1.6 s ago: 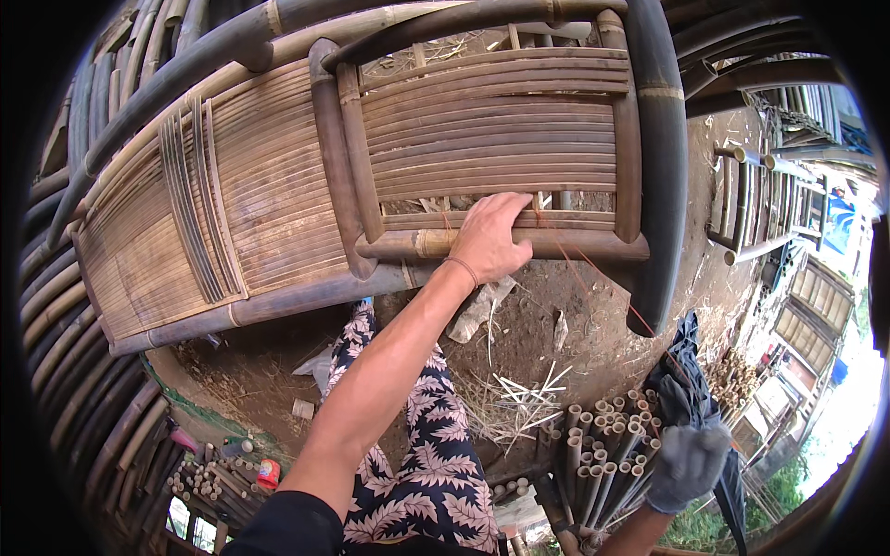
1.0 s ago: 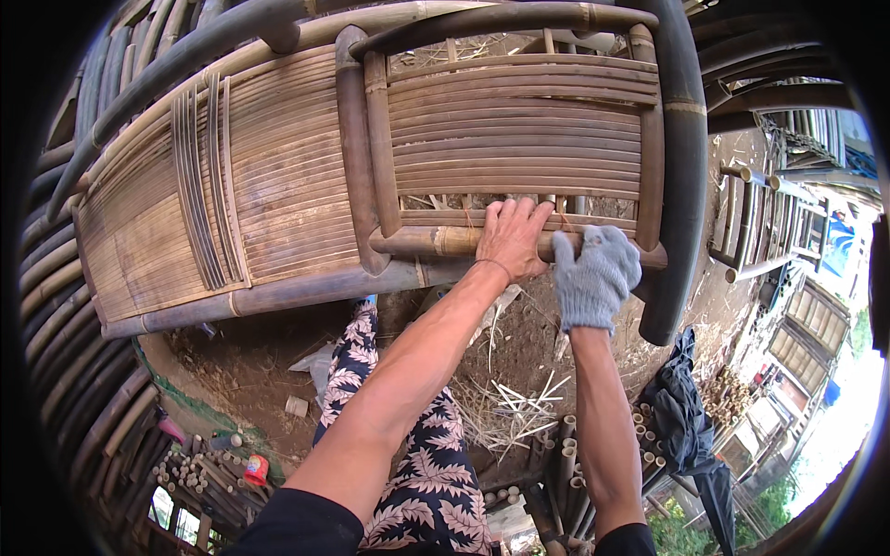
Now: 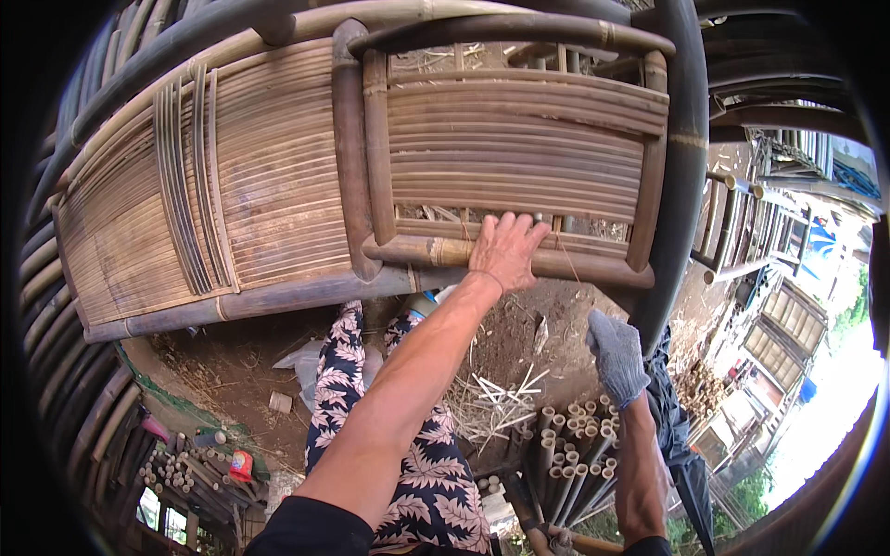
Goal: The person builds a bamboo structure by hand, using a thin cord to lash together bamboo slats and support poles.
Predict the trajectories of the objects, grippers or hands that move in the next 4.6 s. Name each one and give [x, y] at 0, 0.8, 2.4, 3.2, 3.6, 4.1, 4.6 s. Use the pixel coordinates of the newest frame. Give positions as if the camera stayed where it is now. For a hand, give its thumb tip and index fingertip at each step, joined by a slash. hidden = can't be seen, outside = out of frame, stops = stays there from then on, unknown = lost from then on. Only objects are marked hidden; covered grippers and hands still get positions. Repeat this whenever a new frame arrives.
thin orange cord: [572, 270] [574, 233] [569, 229] [555, 245] [665, 249] [607, 295] [626, 249]
thin bamboo slat: [512, 206] [519, 212] [523, 223] stops
left hand: [529, 277]/[543, 229] [515, 265]/[517, 201] [515, 225]/[517, 211] [536, 216]/[539, 220] [550, 244]/[554, 248] [600, 339]/[614, 320] [572, 339]/[565, 283]
right hand: [576, 335]/[576, 328] [577, 245]/[601, 212] [630, 209]/[634, 220] [710, 238]/[700, 227] [577, 256]/[587, 235] [763, 450]/[747, 451] [686, 235]/[671, 233]

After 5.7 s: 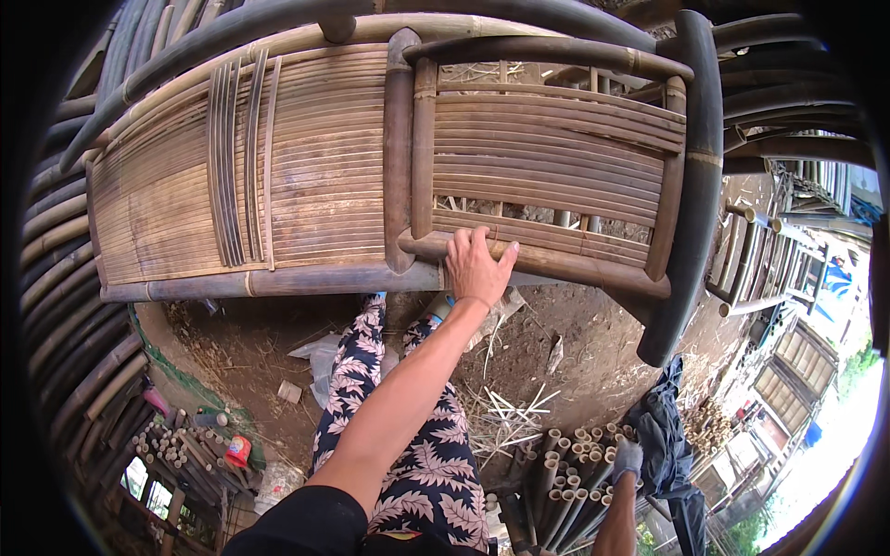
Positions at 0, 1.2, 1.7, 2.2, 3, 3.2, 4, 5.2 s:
thin orange cord: [535, 285] [510, 230] [493, 217] [495, 210] [494, 341] [509, 347] [514, 242] [540, 221]
left hand: [507, 244]/[488, 234] [469, 264]/[462, 207] [485, 257]/[488, 210] [486, 236]/[486, 205] [515, 485]/[515, 470] [495, 467]/[503, 463] [505, 274]/[489, 211] [485, 270]/[484, 196]
right hand: [617, 443]/[620, 446] [550, 214]/[554, 229] [498, 232]/[501, 231] [506, 222]/[507, 228] [495, 252]/[491, 271] [501, 242]/[500, 258] [533, 266]/[541, 288] [575, 224]/[596, 213]

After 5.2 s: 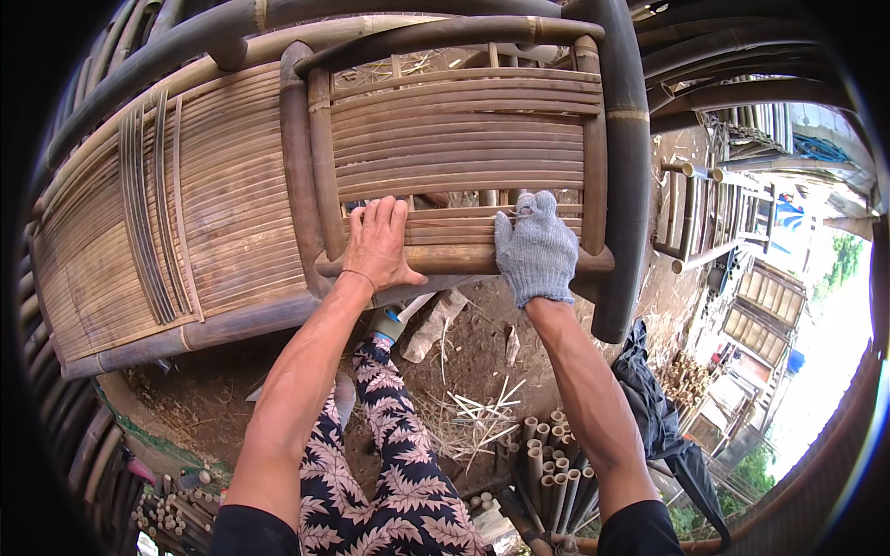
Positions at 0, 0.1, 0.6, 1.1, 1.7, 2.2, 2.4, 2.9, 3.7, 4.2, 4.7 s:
thin orange cord: [466, 218] [470, 219] [482, 230] [564, 307] [481, 270] [420, 221] [417, 213] [405, 221] [451, 299] [423, 215] [405, 258]
left hand: [418, 280]/[403, 202] [416, 281]/[402, 205] [384, 275]/[379, 209] [445, 283]/[464, 242] [434, 259]/[433, 256] [401, 213]/[396, 217] [411, 213]/[410, 218] [397, 214]/[400, 222] [481, 367]/[477, 380] [429, 277]/[405, 203] [423, 285]/[416, 212]
right hand: [505, 216]/[527, 199] [506, 215]/[527, 206] [551, 264]/[562, 207] [675, 390]/[658, 403] [530, 315]/[529, 307] [447, 202]/[457, 216] [417, 223]/[424, 227] [456, 225]/[471, 193] [496, 370]/[482, 379] [565, 155]/[520, 190] [403, 322]/[406, 307]

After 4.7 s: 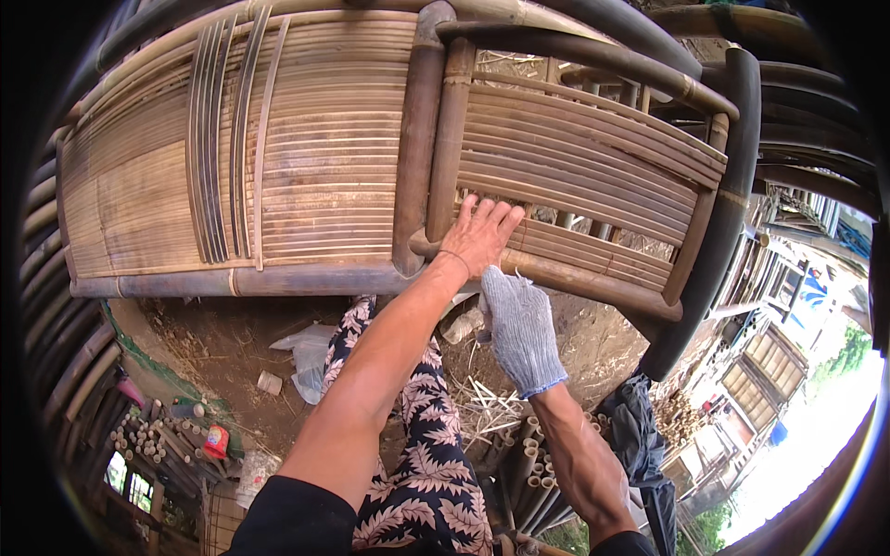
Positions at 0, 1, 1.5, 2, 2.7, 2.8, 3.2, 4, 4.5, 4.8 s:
thin orange cord: [509, 257] [592, 298] [676, 254] [589, 219] [612, 263] [616, 267] [638, 303] [604, 279] [630, 297] [628, 284]
left hand: [503, 281]/[516, 210] [561, 403]/[557, 393] [574, 226]/[583, 213] [586, 225]/[572, 227] [603, 263]/[598, 267] [608, 264]/[604, 265] [641, 387]/[647, 376] [561, 290]/[582, 222] [570, 292]/[581, 204] [569, 291]/[566, 202]
right hand: [493, 319]/[501, 305] [613, 338]/[600, 327] [734, 274]/[728, 276] [591, 246]/[593, 246] [665, 285]/[687, 261] [630, 280]/[641, 259] [772, 435]/[763, 435] [604, 337]/[608, 334] [643, 334]/[639, 334] [644, 319]/[638, 314]

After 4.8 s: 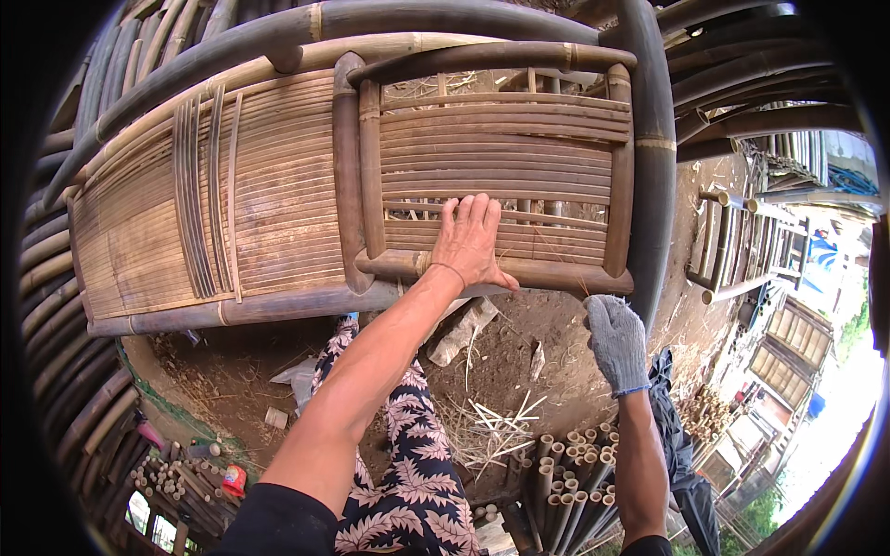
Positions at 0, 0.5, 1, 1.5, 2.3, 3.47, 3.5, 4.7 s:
thin orange cord: [573, 271] [646, 306] [615, 242] [529, 212] [514, 215] [522, 198] [520, 198] [556, 310]
thin bamboo slat: [501, 214] [498, 213] [461, 217] stops
left hand: [514, 289]/[493, 203] [427, 282]/[422, 206] [542, 231]/[552, 213] [524, 218]/[517, 225] [474, 212]/[479, 209] [520, 219]/[515, 222] [520, 217]/[515, 223] [604, 440]/[601, 433]
right hand: [595, 303]/[593, 301] [730, 386]/[716, 371] [787, 315]/[793, 296] [537, 223]/[543, 229] [601, 208]/[603, 227] [536, 242]/[539, 241] [537, 241]/[540, 240] [680, 328]/[645, 328]

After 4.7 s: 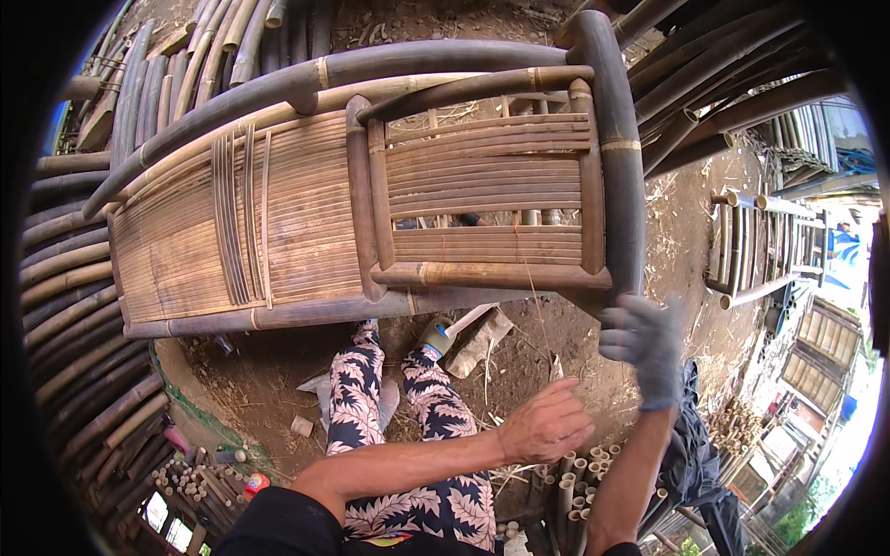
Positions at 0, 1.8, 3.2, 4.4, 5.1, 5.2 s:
thin orange cord: [537, 306] [454, 253] [447, 247] [452, 227] [484, 282] [487, 262]
left hand: [587, 429]/[585, 422] [441, 310]/[430, 282] [445, 250]/[451, 260] [449, 315]/[432, 268] [445, 299]/[441, 229] [450, 297]/[438, 227]
right hand: [654, 314]/[625, 320] [453, 280]/[457, 277] [447, 257]/[452, 240] [476, 217]/[475, 225] [501, 328]/[505, 330] [519, 300]/[526, 298]

